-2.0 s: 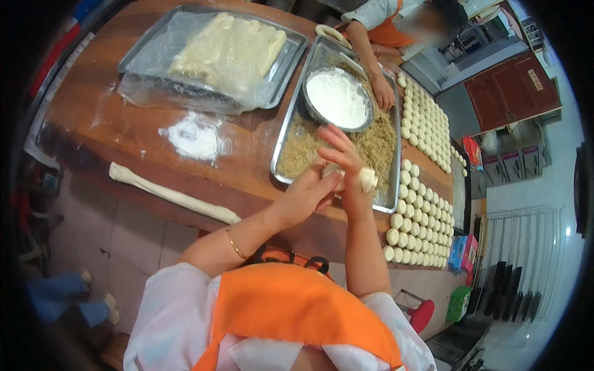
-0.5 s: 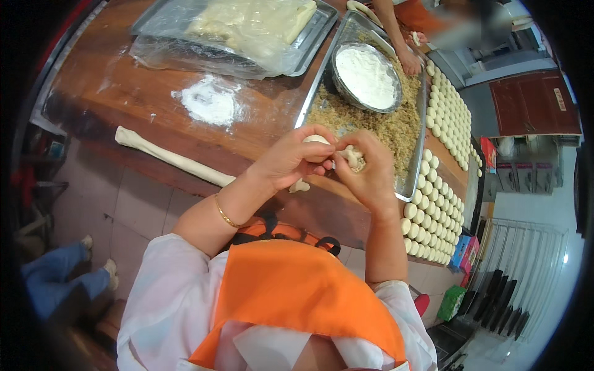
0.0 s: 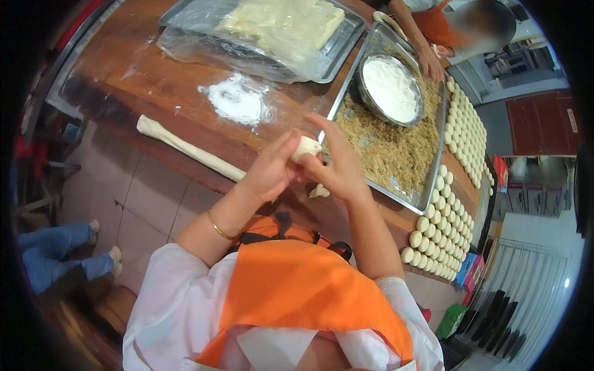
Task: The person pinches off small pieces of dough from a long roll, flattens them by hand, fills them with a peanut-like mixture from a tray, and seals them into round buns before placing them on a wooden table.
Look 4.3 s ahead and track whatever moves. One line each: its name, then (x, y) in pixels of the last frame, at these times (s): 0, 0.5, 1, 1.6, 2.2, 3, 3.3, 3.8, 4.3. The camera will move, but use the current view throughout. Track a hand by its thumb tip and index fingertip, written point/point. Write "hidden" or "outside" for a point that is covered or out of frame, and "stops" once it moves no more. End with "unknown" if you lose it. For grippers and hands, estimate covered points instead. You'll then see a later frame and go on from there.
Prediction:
round filled dough bun: (305, 149) (320, 166) (275, 152) (273, 142) (269, 143) (259, 149) (259, 151) (262, 148) (303, 152)
small knobbly dough scrap: (331, 157) (283, 147) (291, 162) (297, 174) (294, 182) stops
left hand: (290, 133)/(314, 140) (314, 151)/(333, 147) (278, 147)/(289, 142) (284, 145)/(283, 133) (286, 145)/(286, 145) (278, 119)/(276, 99) (277, 123)/(277, 101) (260, 120)/(260, 106) (304, 143)/(313, 142)
right hand: (303, 152)/(309, 125) (326, 143)/(305, 138) (313, 140)/(305, 129) (303, 182)/(305, 166) (323, 192)/(324, 181) (327, 200)/(325, 190) (335, 192)/(335, 181) (335, 194)/(335, 184) (312, 184)/(331, 142)

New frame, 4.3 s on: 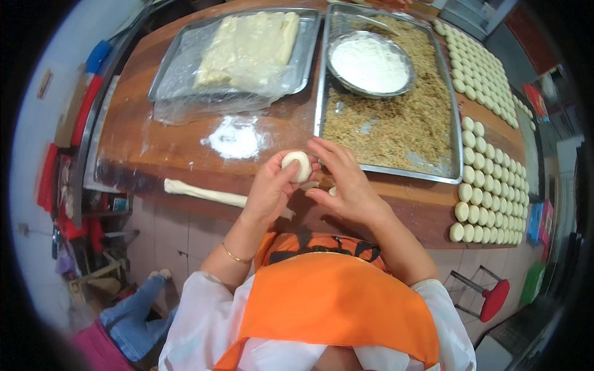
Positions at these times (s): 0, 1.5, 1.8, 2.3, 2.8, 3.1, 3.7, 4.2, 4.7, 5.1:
round filled dough bun: (296, 166) (484, 137) (484, 136) (483, 138) (484, 136) (485, 137) hidden hidden hidden hidden
long dough roll: (227, 198) (227, 198) (227, 198) (227, 198) (227, 198) (227, 198) (227, 198) (227, 198) (216, 199) (215, 196)
left hand: (292, 157)/(304, 153) (371, 148)/(373, 146) (368, 148)/(371, 147) (365, 147)/(367, 146) (359, 150)/(361, 149) (350, 151)/(353, 149) (317, 155)/(323, 154) (276, 218)/(277, 197) (275, 203)/(276, 195) (284, 205)/(284, 197)
right hand: (312, 193)/(314, 147) (482, 141)/(481, 128) (482, 138)/(483, 127) (483, 145)/(479, 133) (481, 139)/(481, 134) (490, 129)/(493, 126) (493, 127)/(496, 119) (302, 209)/(302, 198) (277, 204)/(282, 193) (291, 211)/(294, 211)

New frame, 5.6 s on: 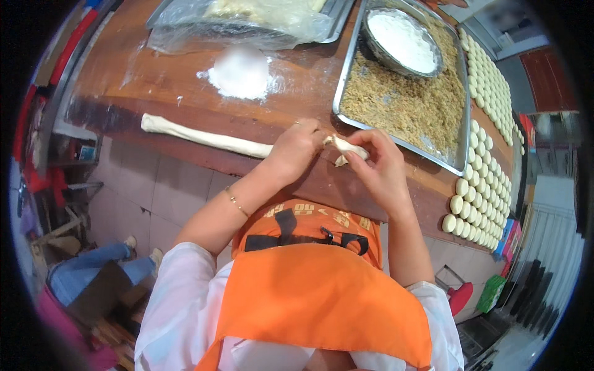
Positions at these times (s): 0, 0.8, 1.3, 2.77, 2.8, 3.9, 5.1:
dough piece wrapper: (350, 148) (287, 117) (289, 127) (286, 116) (286, 116) (288, 125) (274, 80)
small dough scrap: (341, 161) (344, 160) (346, 160) (326, 157) (326, 157) (337, 159) (337, 159)
left hand: (319, 142)/(323, 133) (268, 127)/(283, 119) (301, 87)/(299, 66) (326, 155)/(320, 151) (326, 155)/(319, 151) (313, 87)/(315, 63) (264, 77)/(284, 66)
right hand: (349, 153)/(355, 140) (338, 155)/(337, 141) (361, 168)/(362, 162) (327, 170)/(332, 147) (326, 171)/(331, 148) (347, 169)/(346, 146) (417, 132)/(425, 124)

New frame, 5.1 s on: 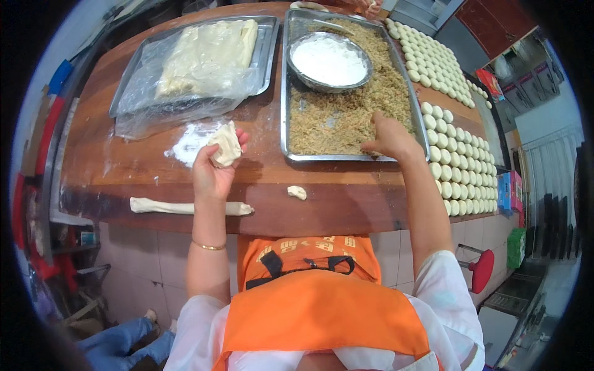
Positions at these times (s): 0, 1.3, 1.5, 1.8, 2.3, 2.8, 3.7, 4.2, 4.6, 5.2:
dough piece wrapper: (224, 145) (276, 164) (282, 164) (291, 165) (301, 164) (336, 142) (347, 110) (342, 111) (349, 118) (352, 131)
left hand: (215, 145)/(229, 128) (276, 168)/(284, 145) (282, 157)/(290, 145) (290, 158)/(298, 147) (299, 155)/(309, 147) (337, 131)/(343, 129) (347, 110)/(354, 109) (336, 110)/(345, 109) (335, 102)/(357, 110) (337, 109)/(351, 111)
right hand: (368, 139)/(373, 128) (344, 114)/(349, 118) (346, 104)/(348, 109) (357, 102)/(360, 111) (362, 101)/(364, 115) (381, 102)/(377, 115) (355, 123)/(357, 112) (349, 128)/(351, 113) (352, 128)/(351, 117) (356, 127)/(352, 111)

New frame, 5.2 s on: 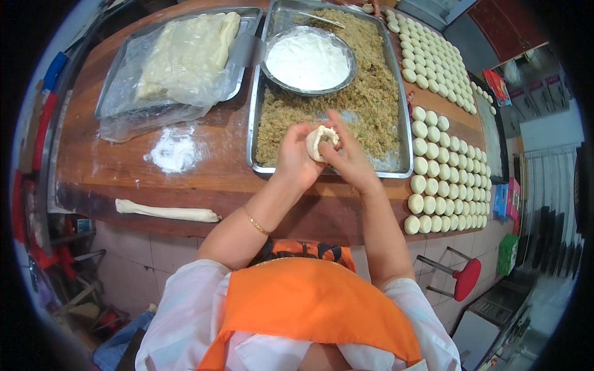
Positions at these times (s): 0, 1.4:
dough piece wrapper: (322, 143) (299, 156)
left hand: (308, 116)/(325, 119) (290, 135)/(299, 127)
right hand: (327, 138)/(325, 119) (295, 174)/(282, 128)

